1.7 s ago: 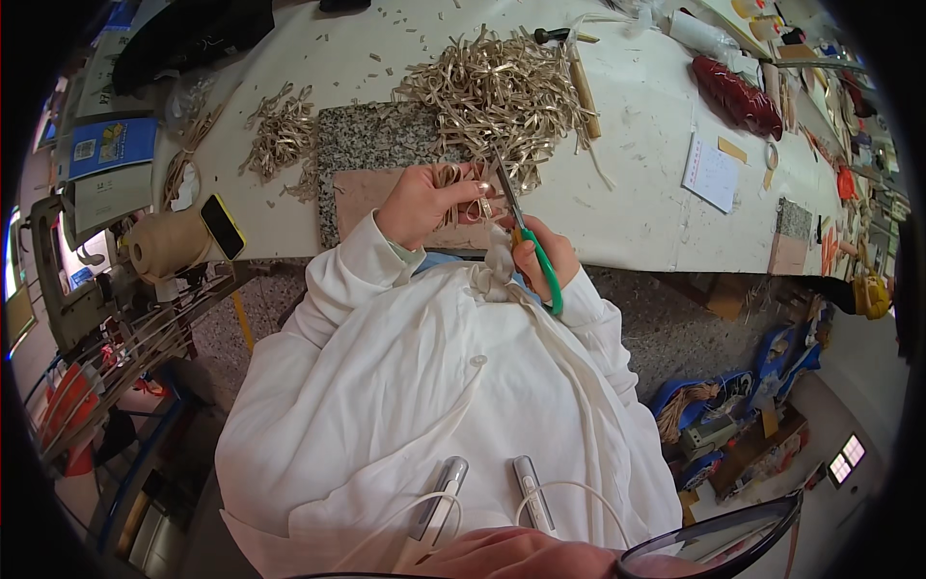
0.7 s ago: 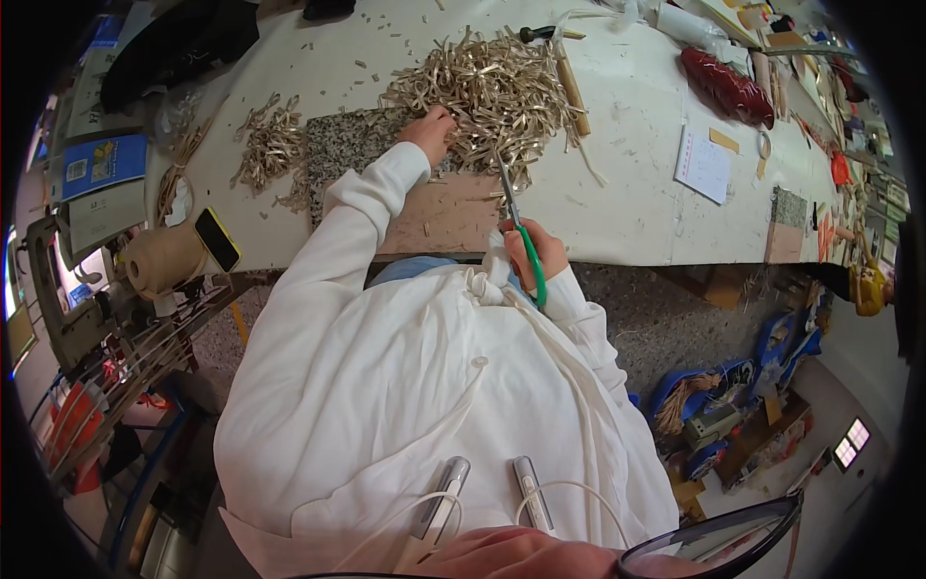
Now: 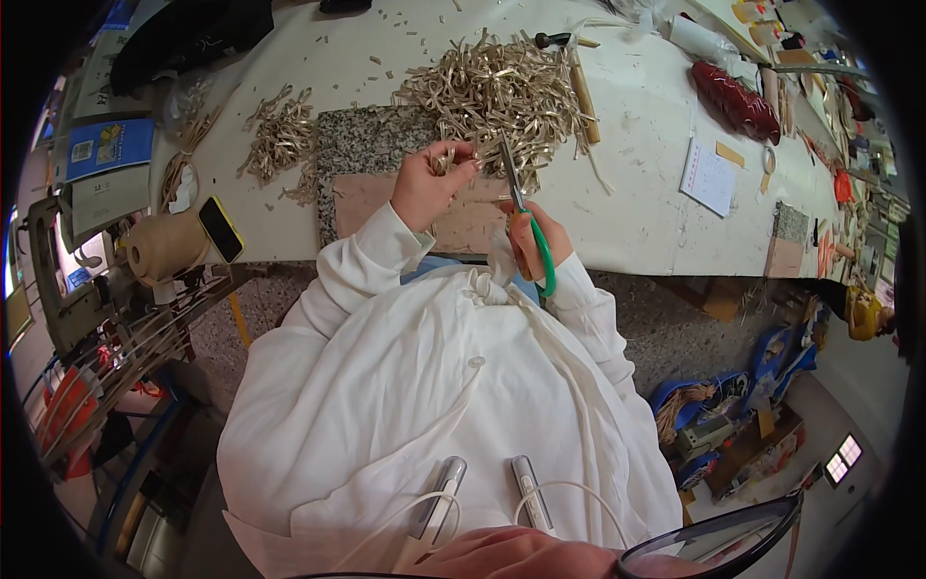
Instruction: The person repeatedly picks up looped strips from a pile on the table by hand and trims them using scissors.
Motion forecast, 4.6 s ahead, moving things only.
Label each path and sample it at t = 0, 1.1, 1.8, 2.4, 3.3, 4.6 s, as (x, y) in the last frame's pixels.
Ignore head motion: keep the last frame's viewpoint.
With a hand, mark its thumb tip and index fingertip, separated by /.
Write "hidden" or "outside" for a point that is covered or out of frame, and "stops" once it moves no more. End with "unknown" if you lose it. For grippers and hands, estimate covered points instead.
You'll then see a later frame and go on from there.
green and yellow handled scissors: (524, 211) (517, 222) (538, 215) (524, 220) (528, 245) (523, 233)
bunch of gold looped strips: (446, 162) (452, 172) (421, 150) (437, 144) (442, 171) (453, 186)
left hand: (477, 165)/(473, 152) (452, 141)/(469, 146) (421, 122)/(426, 126) (452, 152)/(433, 140) (459, 188)/(463, 181) (459, 151)/(474, 151)
right hand: (515, 213)/(506, 215) (506, 236)/(508, 216) (531, 216)/(517, 224) (510, 227)/(511, 226) (525, 260)/(523, 249) (512, 248)/(513, 229)

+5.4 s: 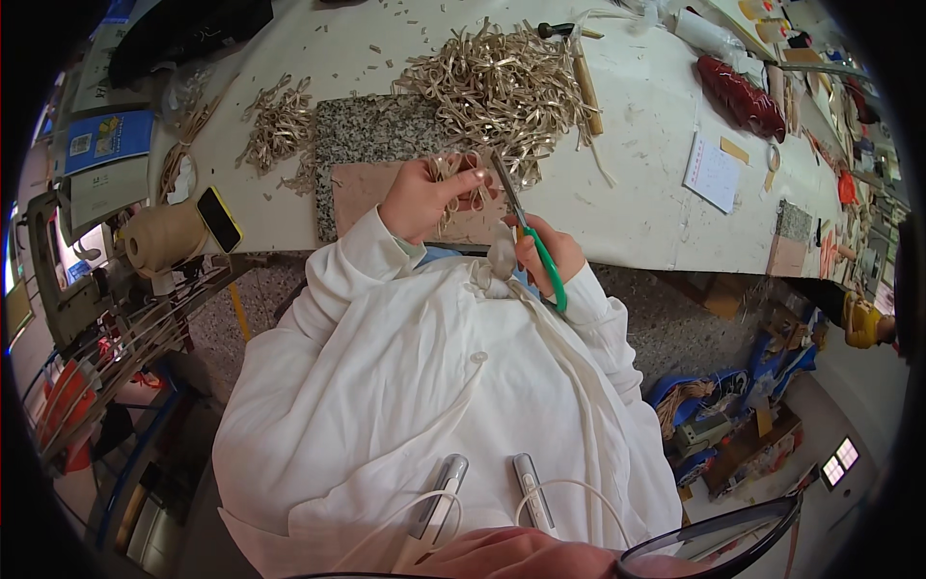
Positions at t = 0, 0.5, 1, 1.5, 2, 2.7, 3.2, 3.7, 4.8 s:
green and yellow handled scissors: (524, 226) (520, 228) (528, 222) (515, 228) (524, 228) (545, 214) (541, 223) (531, 226) (517, 225)
bunch of gold looped strips: (457, 182) (458, 189) (456, 188) (441, 186) (443, 185) (424, 190) (270, 116) hidden hidden
bunch of gold looped strips: hidden hidden hidden hidden hidden hidden hidden (472, 136) (478, 192)
left hand: (475, 173)/(482, 167) (478, 183)/(484, 180) (478, 180)/(482, 177) (458, 179)/(464, 174) (466, 186)/(470, 181) (434, 165)/(454, 164) (284, 115)/(249, 113) (471, 146)/(473, 127) (488, 199)/(486, 198)
right hand: (514, 240)/(514, 227) (508, 243)/(511, 227) (518, 226)/(515, 227) (496, 253)/(528, 203) (506, 258)/(536, 205) (529, 228)/(537, 213) (525, 233)/(533, 218) (516, 237)/(526, 218) (506, 236)/(505, 224)

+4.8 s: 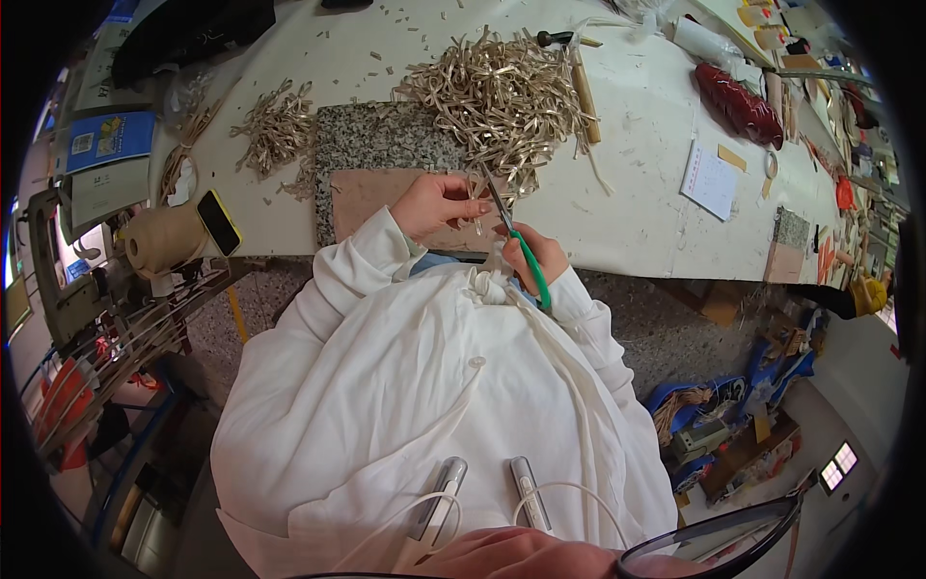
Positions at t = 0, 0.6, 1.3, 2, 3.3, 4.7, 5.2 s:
green and yellow handled scissors: (514, 233) (527, 228) (519, 229) (547, 225) (523, 214) (524, 226) (527, 227)
bunch of gold looped strips: (476, 200) (474, 181) (466, 163) (456, 153) (455, 141) (456, 154) (454, 158)
left hand: (485, 207)/(484, 206) (470, 173)/(479, 174) (462, 161)/(473, 154) (461, 145)/(465, 138) (452, 144)/(478, 124) (467, 140)/(481, 132) (463, 148)/(477, 140)
right hand: (502, 244)/(503, 231) (518, 235)/(513, 233) (506, 242)/(508, 227) (544, 221)/(526, 227) (538, 220)/(500, 219) (515, 241)/(511, 223) (519, 238)/(513, 233)

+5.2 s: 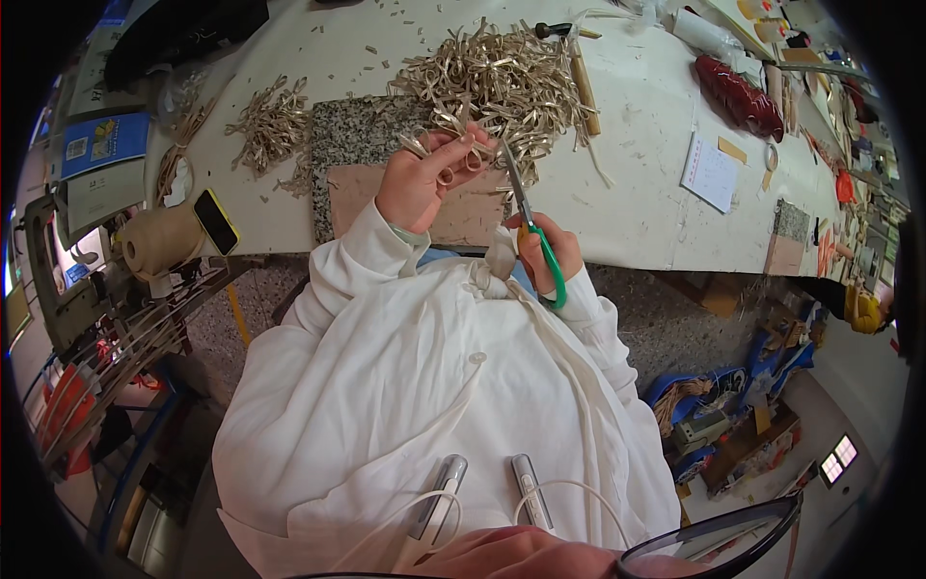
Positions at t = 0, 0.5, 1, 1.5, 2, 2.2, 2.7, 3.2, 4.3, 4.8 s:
bunch of gold looped strips: (453, 152) (472, 183) (474, 184) (458, 170) (421, 128) (448, 128) (464, 136) (451, 164) (465, 169) (464, 183)
left hand: (462, 142)/(476, 134) (482, 183)/(493, 173) (484, 181)/(492, 171) (457, 145)/(482, 146) (442, 128)/(437, 132) (473, 142)/(456, 129) (472, 136)/(482, 122) (457, 133)/(481, 141) (482, 163)/(490, 163) (478, 177)/(489, 178)
right hand: (520, 233)/(513, 228) (517, 235)/(509, 225) (521, 234)/(514, 229) (516, 233)/(510, 222) (534, 225)/(520, 217) (523, 229)/(518, 221) (533, 219)/(506, 221) (525, 222)/(515, 209) (523, 226)/(512, 218) (515, 229)/(506, 222)

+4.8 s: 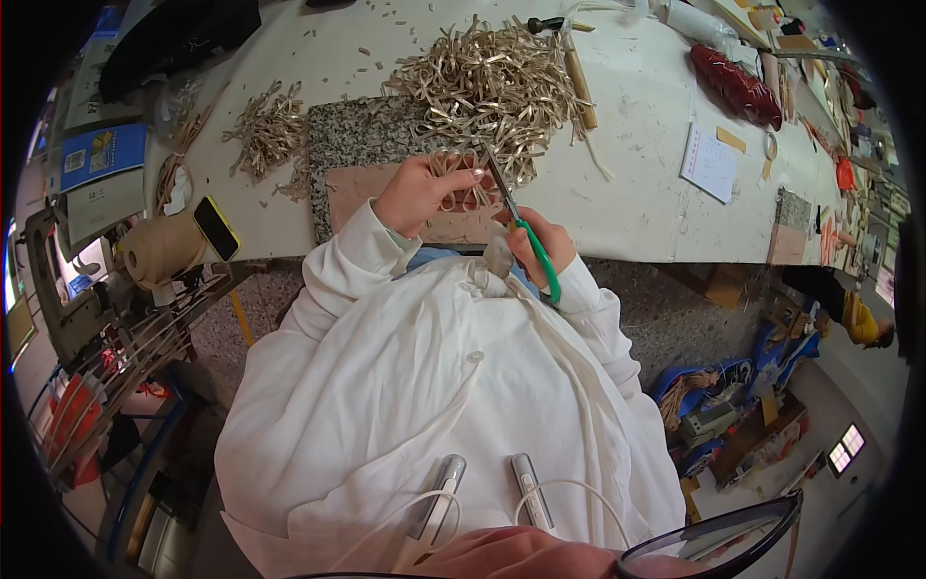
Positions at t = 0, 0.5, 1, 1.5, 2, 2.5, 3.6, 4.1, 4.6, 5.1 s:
bunch of gold looped strips: (460, 181) (398, 128) (423, 118) (436, 145) (436, 160) (438, 168) (455, 196) (457, 198) (441, 177) (442, 170)
left hand: (474, 175)/(485, 175) (419, 133)/(418, 130) (430, 135)/(425, 124) (451, 142)/(456, 125) (443, 136)/(454, 120) (455, 146)/(468, 142) (475, 189)/(484, 178) (473, 191)/(483, 179) (450, 154)/(462, 153) (445, 140)/(457, 138)
right hand: (513, 225)/(505, 219) (521, 221)/(518, 226) (499, 224)/(502, 224) (502, 215)/(486, 218) (511, 220)/(509, 205) (516, 228)/(511, 202) (513, 250)/(507, 217) (508, 253)/(509, 223) (521, 236)/(516, 225) (512, 237)/(503, 216)

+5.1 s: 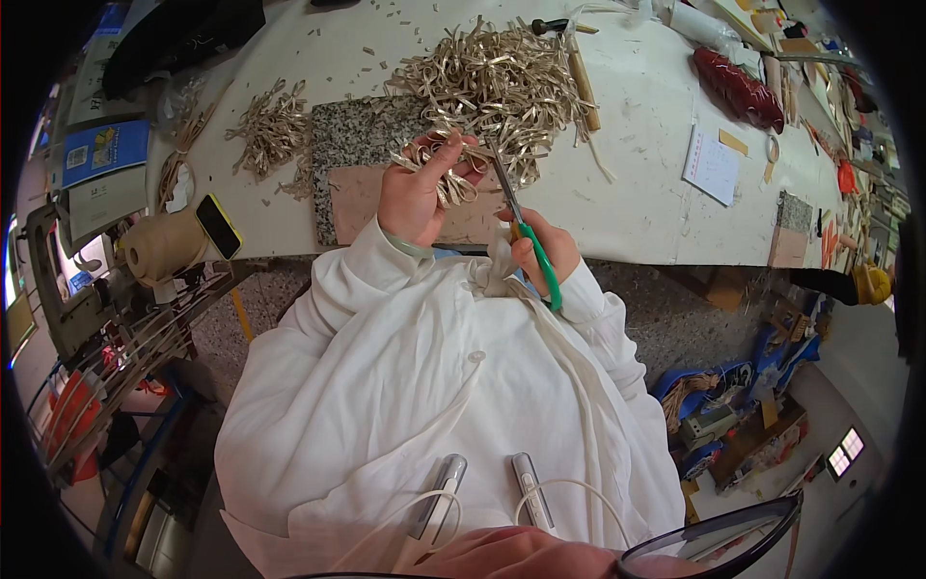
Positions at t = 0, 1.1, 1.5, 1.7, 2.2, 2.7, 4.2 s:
green and yellow handled scissors: (519, 221) (545, 215) (564, 217) (562, 203) (582, 199) (599, 204) (591, 226)
gold looped strip: hidden hidden (445, 110) (469, 118) (542, 164) (559, 169) (555, 182)
left hand: (449, 139)/(461, 137) (364, 115)/(358, 102) (439, 122)/(447, 112) (468, 122)/(465, 113) (543, 158)/(543, 155) (561, 162)/(561, 158) (554, 190)/(555, 175)
right hand: (516, 236)/(506, 215) (539, 220)/(530, 226) (558, 225)/(552, 227) (558, 214)/(549, 207) (584, 209)/(562, 208) (606, 213)/(577, 211) (591, 244)/(571, 221)

